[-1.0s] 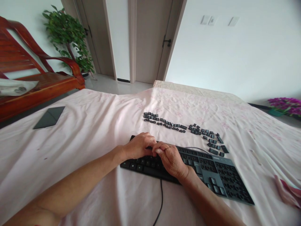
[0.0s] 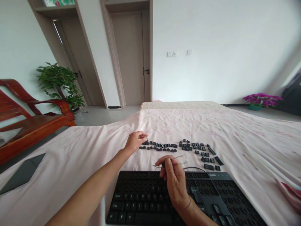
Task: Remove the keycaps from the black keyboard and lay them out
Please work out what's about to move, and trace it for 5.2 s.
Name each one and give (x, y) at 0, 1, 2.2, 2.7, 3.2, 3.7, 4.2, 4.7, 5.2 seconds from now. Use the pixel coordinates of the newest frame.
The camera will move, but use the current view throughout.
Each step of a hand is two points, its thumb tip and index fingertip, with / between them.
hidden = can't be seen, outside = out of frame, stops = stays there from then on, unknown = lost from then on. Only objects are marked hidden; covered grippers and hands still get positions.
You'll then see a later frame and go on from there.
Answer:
wire keycap puller: (168, 163) (167, 166) (161, 182) (169, 173) (172, 166) (170, 167) (170, 166) (170, 167) (162, 171)
small black keycap: (147, 137) (149, 138) (137, 140) (137, 140) hidden hidden hidden hidden hidden
small black keycap: hidden hidden hidden (152, 171) (153, 134) (154, 139) (152, 137) (152, 139) (145, 141)
left hand: (146, 139)/(148, 136) (151, 137)/(152, 136) (155, 193)/(152, 188) (151, 169)/(153, 168) (152, 135)/(153, 134) (154, 139)/(154, 139) (151, 137)/(153, 137) (152, 138)/(153, 138) (151, 161)/(153, 160)
right hand: (167, 158)/(159, 164) (166, 159)/(158, 167) (156, 180)/(155, 193) (167, 168)/(160, 175) (170, 159)/(163, 168) (169, 158)/(162, 168) (169, 157)/(162, 168) (169, 157)/(163, 168) (159, 165)/(154, 174)

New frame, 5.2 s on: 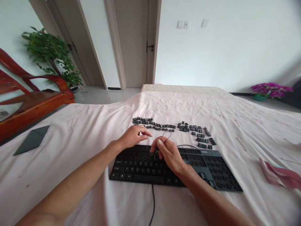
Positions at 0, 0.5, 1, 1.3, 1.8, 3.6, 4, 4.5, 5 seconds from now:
wire keycap puller: (160, 145) (161, 150) (161, 157) (170, 164) (174, 146) (171, 145) (167, 151) (167, 156) (178, 148)
left hand: (150, 137)/(152, 137) (155, 160)/(154, 160) (158, 161)/(155, 160) (159, 157)/(160, 152) (153, 119)/(154, 118) unknown
right hand: (157, 139)/(152, 147) (156, 149)/(151, 157) (158, 154)/(156, 164) (159, 156)/(154, 159) (173, 138)/(164, 144) (170, 138)/(164, 146) (165, 149)/(160, 160) (163, 154)/(160, 165) (177, 144)/(167, 146)

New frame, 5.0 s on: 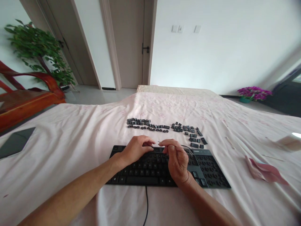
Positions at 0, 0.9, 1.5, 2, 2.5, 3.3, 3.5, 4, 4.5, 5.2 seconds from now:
wire keycap puller: (171, 148) (171, 143) (171, 144) (165, 151) (167, 155) (180, 141) stops
small black keycap: (153, 145) (154, 121) (152, 121) (152, 121) (152, 121) hidden hidden hidden hidden hidden
small black keycap: hidden hidden hidden hidden hidden (155, 131) (155, 120) (162, 123) (164, 123) (155, 121)
left hand: (153, 148)/(155, 143) (153, 121)/(153, 121) (154, 120)/(153, 119) (158, 159)/(159, 157) (161, 163)/(159, 160) (154, 132)/(155, 131) (154, 121)/(154, 120) (157, 120)/(157, 120) (165, 123)/(166, 123) (156, 121)/(155, 120)
right hand: (170, 144)/(161, 146) (171, 138)/(163, 145) (169, 140)/(162, 147) (161, 151)/(158, 162) (161, 154)/(159, 165) (182, 137)/(171, 141) (180, 137)/(171, 141) stops

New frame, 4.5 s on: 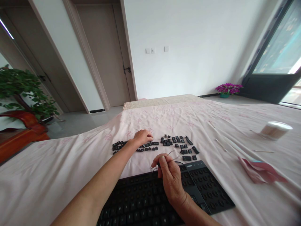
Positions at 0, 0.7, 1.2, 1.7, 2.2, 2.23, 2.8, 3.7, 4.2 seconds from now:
wire keycap puller: (163, 161) (163, 161) (163, 162) (153, 175) (153, 187) (153, 187) (165, 182) (174, 163) (174, 163)
small black keycap: (151, 139) (142, 139) (141, 140) (141, 140) (141, 140) (141, 140) (141, 140) hidden hidden
left hand: (152, 139)/(153, 138) (143, 139)/(142, 138) (143, 137)/(142, 139) (144, 172)/(147, 172) (152, 191)/(151, 196) (152, 192)/(151, 196) (157, 193)/(154, 192) (146, 139)/(147, 139) (147, 140)/(147, 139)
right hand: (162, 155)/(155, 165) (161, 156)/(155, 164) (161, 155)/(155, 164) (148, 174)/(145, 188) (147, 189)/(147, 204) (147, 190)/(147, 205) (156, 183)/(153, 198) (174, 157)/(166, 163) (173, 157)/(165, 165)

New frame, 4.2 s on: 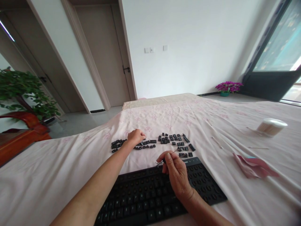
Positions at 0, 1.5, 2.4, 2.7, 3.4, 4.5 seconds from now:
wire keycap puller: (168, 158) (157, 179) (172, 162) (173, 160) (171, 163) (169, 170)
small black keycap: (144, 139) (137, 142) hidden hidden hidden hidden
left hand: (145, 138)/(145, 137) (157, 184)/(153, 186) (144, 137)/(145, 137) (147, 136)/(147, 135) (147, 137)/(148, 135) (163, 180)/(160, 180)
right hand: (167, 153)/(160, 161) (151, 180)/(152, 194) (168, 157)/(161, 163) (167, 156)/(160, 164) (168, 156)/(164, 169) (163, 169)/(162, 184)

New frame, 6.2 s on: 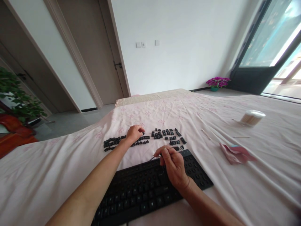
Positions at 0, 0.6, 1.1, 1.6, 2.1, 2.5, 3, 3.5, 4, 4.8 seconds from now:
wire keycap puller: (167, 153) (165, 168) (163, 175) (161, 177) (167, 180) (166, 182) (173, 189) (180, 153) stops
small black keycap: (143, 132) (135, 136) (135, 136) (135, 136) (135, 136) (135, 136) (135, 136) hidden hidden hidden
large black keycap: hidden hidden hidden hidden hidden hidden (154, 165) (143, 134) (146, 130) (146, 130)
left hand: (142, 134)/(144, 132) (150, 161)/(153, 160) (158, 183)/(158, 180) (159, 182)/(156, 180) (164, 182)/(162, 178) (164, 182)/(161, 179) (161, 174)/(163, 164) (143, 136)/(144, 131) (146, 129)/(146, 128) (142, 133)/(146, 134)
right hand: (163, 147)/(156, 156) (159, 166)/(158, 181) (157, 172)/(158, 186) (154, 175)/(155, 187) (159, 179)/(160, 190) (159, 181)/(160, 192) (160, 182)/(155, 187) (181, 146)/(174, 153) (177, 146)/(172, 154) (178, 145)/(172, 154)

